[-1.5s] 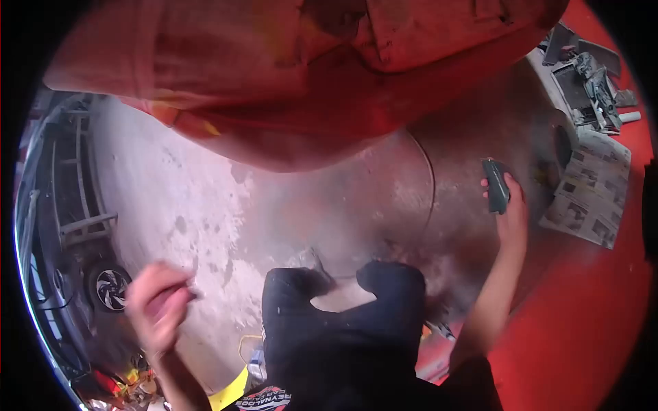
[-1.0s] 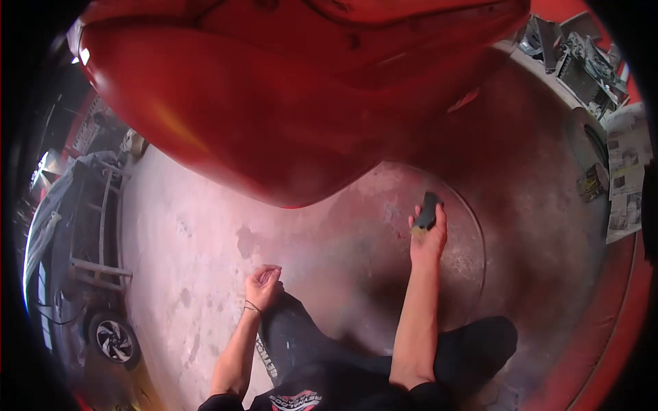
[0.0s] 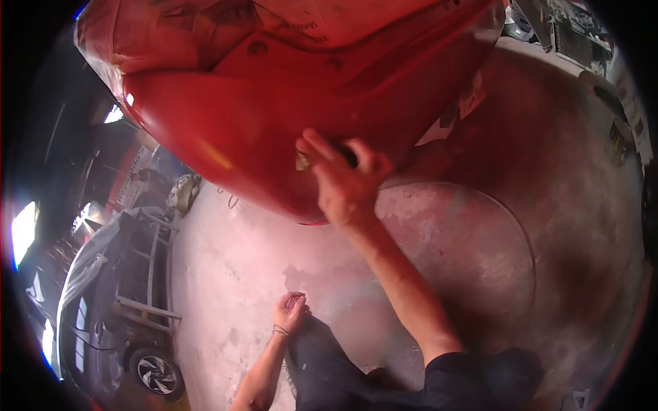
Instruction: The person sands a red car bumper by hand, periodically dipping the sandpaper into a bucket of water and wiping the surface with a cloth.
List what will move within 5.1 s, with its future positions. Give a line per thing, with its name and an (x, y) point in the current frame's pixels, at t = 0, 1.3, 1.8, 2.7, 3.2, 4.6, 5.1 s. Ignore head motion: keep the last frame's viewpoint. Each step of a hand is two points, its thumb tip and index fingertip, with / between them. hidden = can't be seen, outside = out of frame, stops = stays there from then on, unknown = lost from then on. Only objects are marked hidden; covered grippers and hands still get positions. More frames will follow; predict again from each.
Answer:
dark folded sandpaper sheet: (327, 156) (375, 131) (385, 125) (364, 136) (374, 133) (353, 139) (380, 124)
right hand: (346, 151)/(335, 131) (372, 137)/(357, 117) (375, 139)/(365, 116) (368, 146)/(353, 122) (372, 146)/(355, 124) (347, 150)/(330, 125) (372, 135)/(359, 110)

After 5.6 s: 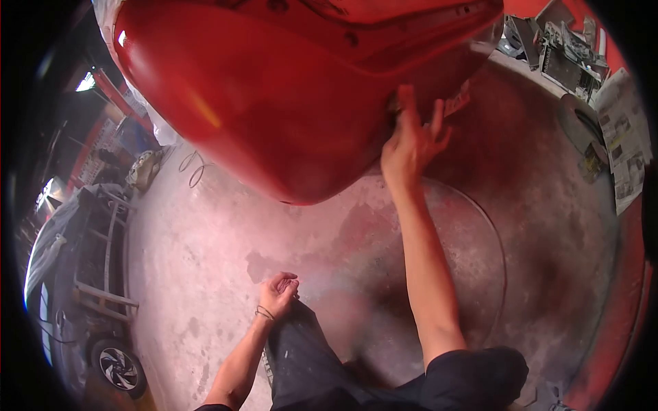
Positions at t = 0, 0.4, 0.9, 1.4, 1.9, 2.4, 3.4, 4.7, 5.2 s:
dark folded sandpaper sheet: (409, 106) (390, 116) (402, 108) (474, 158) (487, 172) (625, 201) hidden (581, 40) (555, 18)
pink wiping cloth: (285, 285) (291, 284) (304, 290) (322, 105) (435, 82) hidden hidden hidden hidden
left hand: (296, 282)/(297, 279) (303, 282)/(303, 277) (320, 290)/(320, 281) (345, 171)/(385, 137) (428, 109)/(443, 95) (368, 139)/(386, 139) (548, 254)/(515, 278) (612, 125)/(611, 134) unknown
right hand: (395, 127)/(388, 95) (372, 127)/(366, 99) (378, 120)/(372, 87) (467, 161)/(478, 144) (493, 172)/(493, 161) (635, 196)/(623, 200) unknown

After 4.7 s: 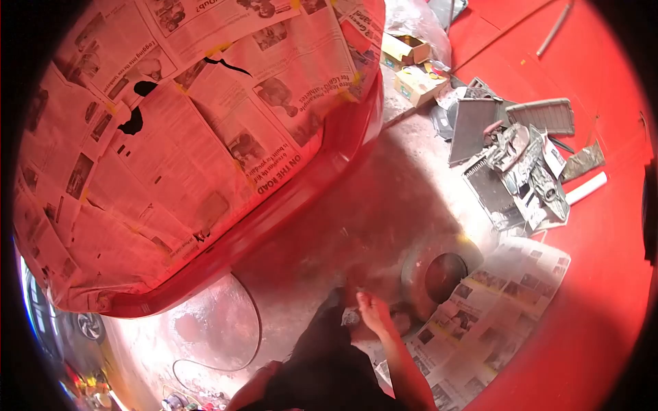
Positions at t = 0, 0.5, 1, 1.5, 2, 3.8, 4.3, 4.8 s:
dark folded sandpaper sheet: (352, 313) (315, 287) (275, 254) (239, 221) (241, 211) hidden outside (218, 332)
pink wiping cloth: hidden hidden hidden (206, 271) (213, 206) hidden hidden hidden

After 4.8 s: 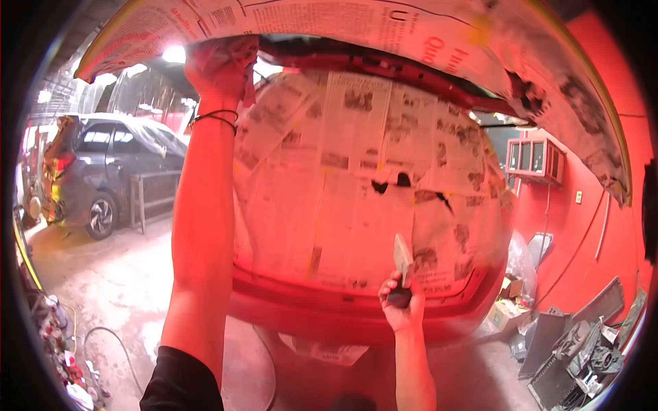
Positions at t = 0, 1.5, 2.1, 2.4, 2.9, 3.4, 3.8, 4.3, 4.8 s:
dark folded sandpaper sheet: (401, 282) (363, 315) (356, 312) (354, 307) (353, 297) (357, 296) (359, 313) (362, 334) hidden
pink wiping cloth: (241, 70) hidden hidden hidden hidden hidden hidden (259, 337) hidden
red car tailgate: (380, 31) (321, 259) (317, 267) (320, 268) (406, 233) (414, 231) (327, 285) (328, 277) (354, 293)
left hand: (187, 34)/(219, 18) (250, 236)/(249, 228) (258, 238)/(255, 229) (258, 257)/(254, 248) (262, 284)/(257, 276) (265, 281)/(260, 273) (263, 264)/(258, 256) (269, 334)/(267, 325) unknown
right hand: (414, 274)/(404, 271) (368, 303)/(364, 300) (365, 298)/(360, 293) (362, 297)/(358, 292) (358, 296)/(352, 291) (361, 296)/(356, 291) (370, 293)/(365, 290) (365, 319)/(359, 319) outside

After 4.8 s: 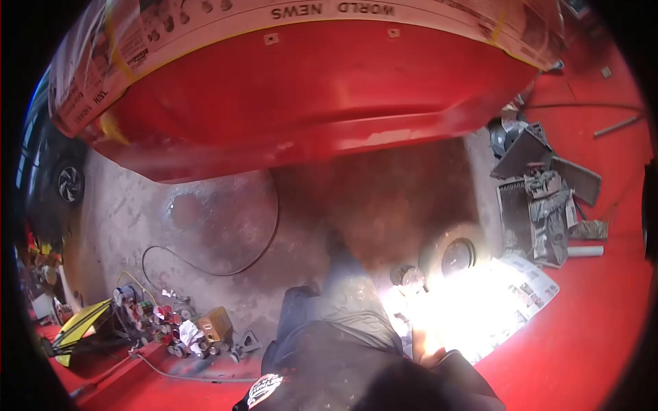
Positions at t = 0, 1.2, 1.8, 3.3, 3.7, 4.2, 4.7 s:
dark folded sandpaper sheet: hidden (496, 242) (531, 137) (473, 70) (437, 60) (471, 73) hidden
pink wiping cloth: hidden hidden hidden (446, 64) (443, 64) (461, 61) (526, 70)
dark water bucket: hidden hidden hidden (429, 51) (427, 57) (457, 58) (514, 64)
small red and blue sanding block: hidden hidden hidden (419, 52) (419, 52) (451, 52) (508, 59)
left hand: (277, 356)/(282, 357) (372, 246)/(363, 247) (487, 151)/(479, 154) (436, 59)/(442, 60) (433, 61)/(437, 62) (456, 56)/(456, 58) (516, 61)/(522, 64)
right hand: (405, 289)/(398, 289) (506, 236)/(497, 234) (534, 138)/(528, 132) (472, 68)/(474, 73) (434, 59)/(436, 63) (470, 70)/(471, 74) (509, 84)/(508, 90)

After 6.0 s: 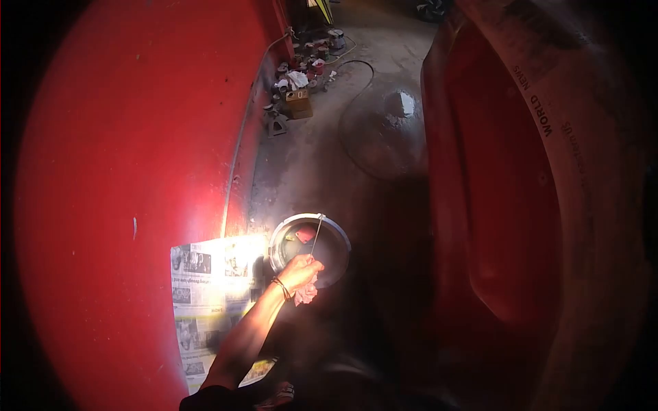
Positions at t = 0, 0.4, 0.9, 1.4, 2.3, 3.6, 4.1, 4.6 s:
dark folded sandpaper sheet: hidden hidden (356, 214) (379, 203) (387, 170) (387, 179) (384, 177) (377, 189)
pink wiping cloth: (304, 294) (316, 209) (354, 204) (360, 191) (369, 169) (369, 176) (367, 172) hidden
dark water bucket: (311, 251) (338, 187) (367, 201) stops
small red and blue sanding block: (305, 234) hidden hidden hidden hidden hidden (371, 209) (371, 199)
left hand: (321, 264)/(315, 268) (336, 203)/(329, 207) (356, 205)/(354, 205) (391, 190)/(393, 189) (383, 167)/(378, 168) (382, 177)/(380, 178) (379, 175)/(376, 175) (373, 181)/(377, 185)
right hand: (389, 340)/(389, 343) (400, 263)/(391, 268) (358, 211)/(354, 219) (376, 204)/(381, 207) (358, 208)/(369, 215) (360, 202)/(367, 212) (367, 202)/(374, 209) (376, 202)/(381, 195)

